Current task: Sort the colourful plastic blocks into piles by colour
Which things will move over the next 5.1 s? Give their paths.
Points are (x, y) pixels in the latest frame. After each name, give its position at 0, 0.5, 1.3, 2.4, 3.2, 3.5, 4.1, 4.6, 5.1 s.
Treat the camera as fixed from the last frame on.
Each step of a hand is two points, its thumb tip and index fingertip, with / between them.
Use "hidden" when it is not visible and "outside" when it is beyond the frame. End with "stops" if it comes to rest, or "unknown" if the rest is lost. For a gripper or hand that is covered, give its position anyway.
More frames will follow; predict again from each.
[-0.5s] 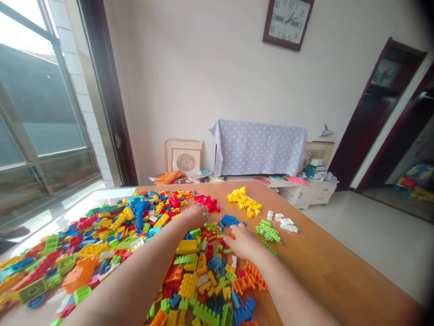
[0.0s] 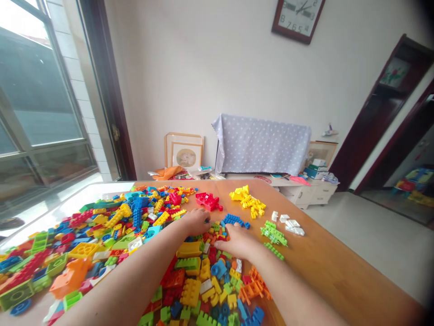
small blue block: hidden hidden hidden hidden (180, 203) (175, 210) (184, 237) (175, 219) (166, 207)
heap of mixed colourful blocks: (202, 276) (196, 278) (165, 286) (183, 295) (183, 295) (183, 295) (185, 306) (165, 288) (157, 257)
left hand: (210, 226)/(209, 222) (204, 234)/(207, 227) (163, 234)/(168, 230) (186, 220)/(188, 215) (184, 206)/(183, 208) (182, 216)/(180, 216) (189, 242)/(189, 241) (179, 224)/(182, 220) (170, 209)/(172, 206)
right hand: (215, 245)/(224, 233) (207, 241)/(214, 234) (161, 244)/(167, 233) (219, 214)/(214, 217) (217, 224)/(213, 219) (226, 222)/(221, 216) outside/(227, 295) outside/(187, 273) (151, 290)/(165, 245)

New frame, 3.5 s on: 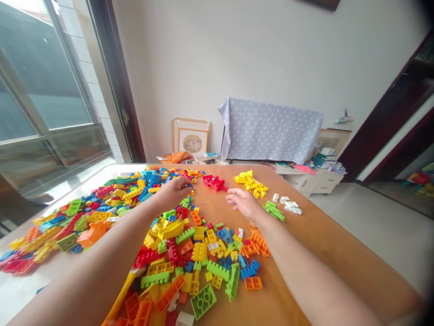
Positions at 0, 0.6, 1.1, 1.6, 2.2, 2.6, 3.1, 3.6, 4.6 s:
small blue block: (187, 186) (196, 206) (188, 192) (179, 183) (179, 181) (172, 171) (158, 166) (161, 161) (170, 183)
heap of mixed colourful blocks: (193, 254) (196, 258) (180, 246) (171, 224) (166, 237) (163, 237) (162, 223) (163, 219) (170, 224)
white square block: (184, 320) (184, 320) (184, 320) (184, 320) (184, 320) hidden hidden hidden (172, 273)
wide green block: (203, 302) (203, 302) (188, 298) (187, 300) (185, 302) hidden hidden hidden hidden
left hand: (194, 190)/(191, 190) (200, 209)/(199, 209) (191, 196)/(193, 194) (183, 185)/(184, 183) (180, 186)/(181, 186) (176, 176)/(179, 173) (161, 169)/(163, 166) (164, 164)/(165, 162) (175, 188)/(176, 183)
right hand: (231, 197)/(227, 193) (231, 303)/(230, 251) (189, 281)/(198, 234) (170, 244)/(179, 214) (193, 254)/(187, 233) outside outside/(115, 291) (133, 294)/(125, 259) (171, 265)/(167, 247)

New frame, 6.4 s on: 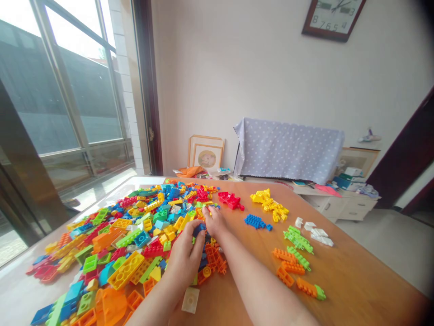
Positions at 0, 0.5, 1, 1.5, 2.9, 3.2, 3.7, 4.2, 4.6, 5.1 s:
small blue block: (199, 229) (198, 232) (201, 233) (219, 244) (227, 258) (234, 249) (272, 233) (266, 236) stops
left hand: (204, 233)/(205, 225) (204, 233)/(205, 227) (207, 235)/(208, 228) (225, 248)/(221, 240) (229, 258)/(228, 255) (228, 256)/(226, 248) (243, 300)/(239, 307) (240, 290)/(237, 296) (238, 285)/(237, 291) (237, 281)/(235, 287)
right hand: (204, 208)/(207, 208) (211, 199)/(209, 203) (223, 205)/(221, 202) (226, 244)/(220, 239) (230, 259)/(227, 255) (238, 248)/(236, 244) (271, 233)/(272, 233) (271, 232)/(268, 228) (273, 230)/(268, 225) (283, 237)/(281, 237)

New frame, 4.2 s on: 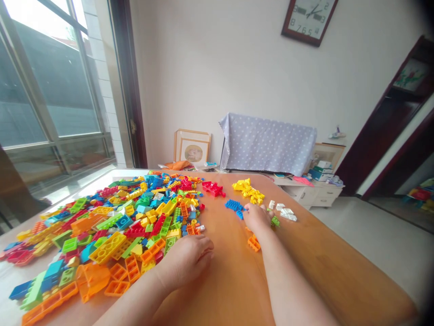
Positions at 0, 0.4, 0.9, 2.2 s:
left hand: (213, 254)/(210, 259) (211, 250)/(210, 256) (210, 247)/(209, 253) (210, 244)/(211, 249)
right hand: (246, 212)/(244, 210) (247, 210)/(244, 207) (253, 213)/(253, 215) (272, 235)/(266, 232)

